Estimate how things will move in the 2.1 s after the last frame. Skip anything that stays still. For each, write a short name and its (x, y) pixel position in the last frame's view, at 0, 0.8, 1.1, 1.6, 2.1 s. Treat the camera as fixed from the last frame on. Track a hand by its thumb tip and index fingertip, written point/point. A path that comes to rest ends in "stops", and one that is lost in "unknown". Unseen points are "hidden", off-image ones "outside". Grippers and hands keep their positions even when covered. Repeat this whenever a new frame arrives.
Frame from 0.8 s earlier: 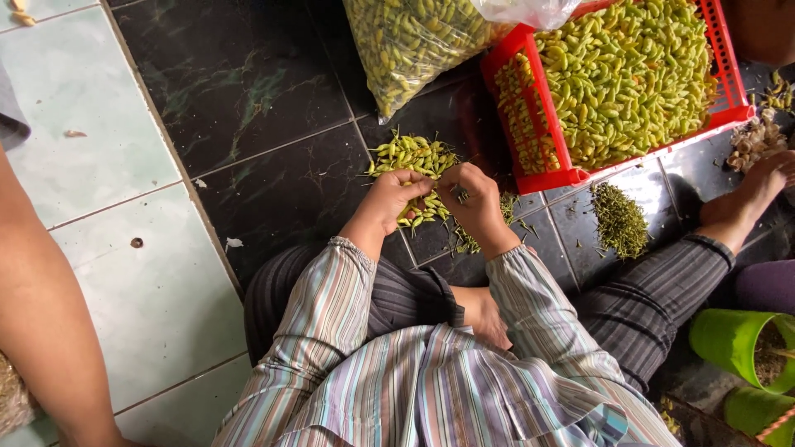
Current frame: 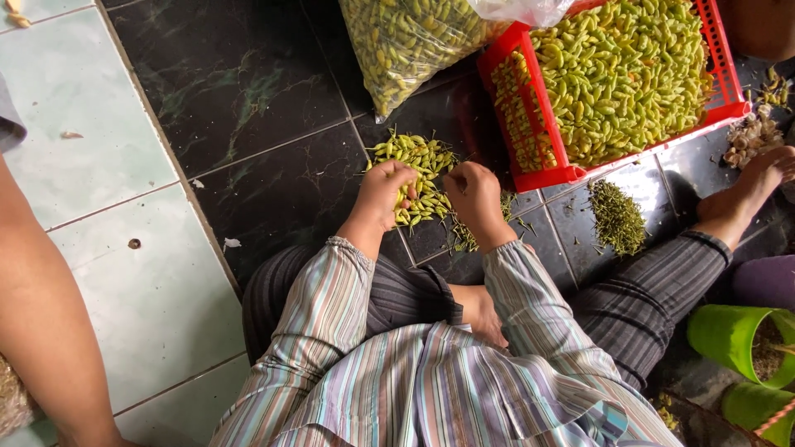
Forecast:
left hand: (416, 170)/(412, 171) (425, 186)/(426, 179) (423, 185)/(423, 180) (398, 160)/(402, 152) (403, 163)/(405, 160)
right hand: (447, 176)/(451, 177) (438, 192)/(441, 186) (435, 188)/(438, 188) (396, 205)/(406, 197) (409, 192)/(414, 188)

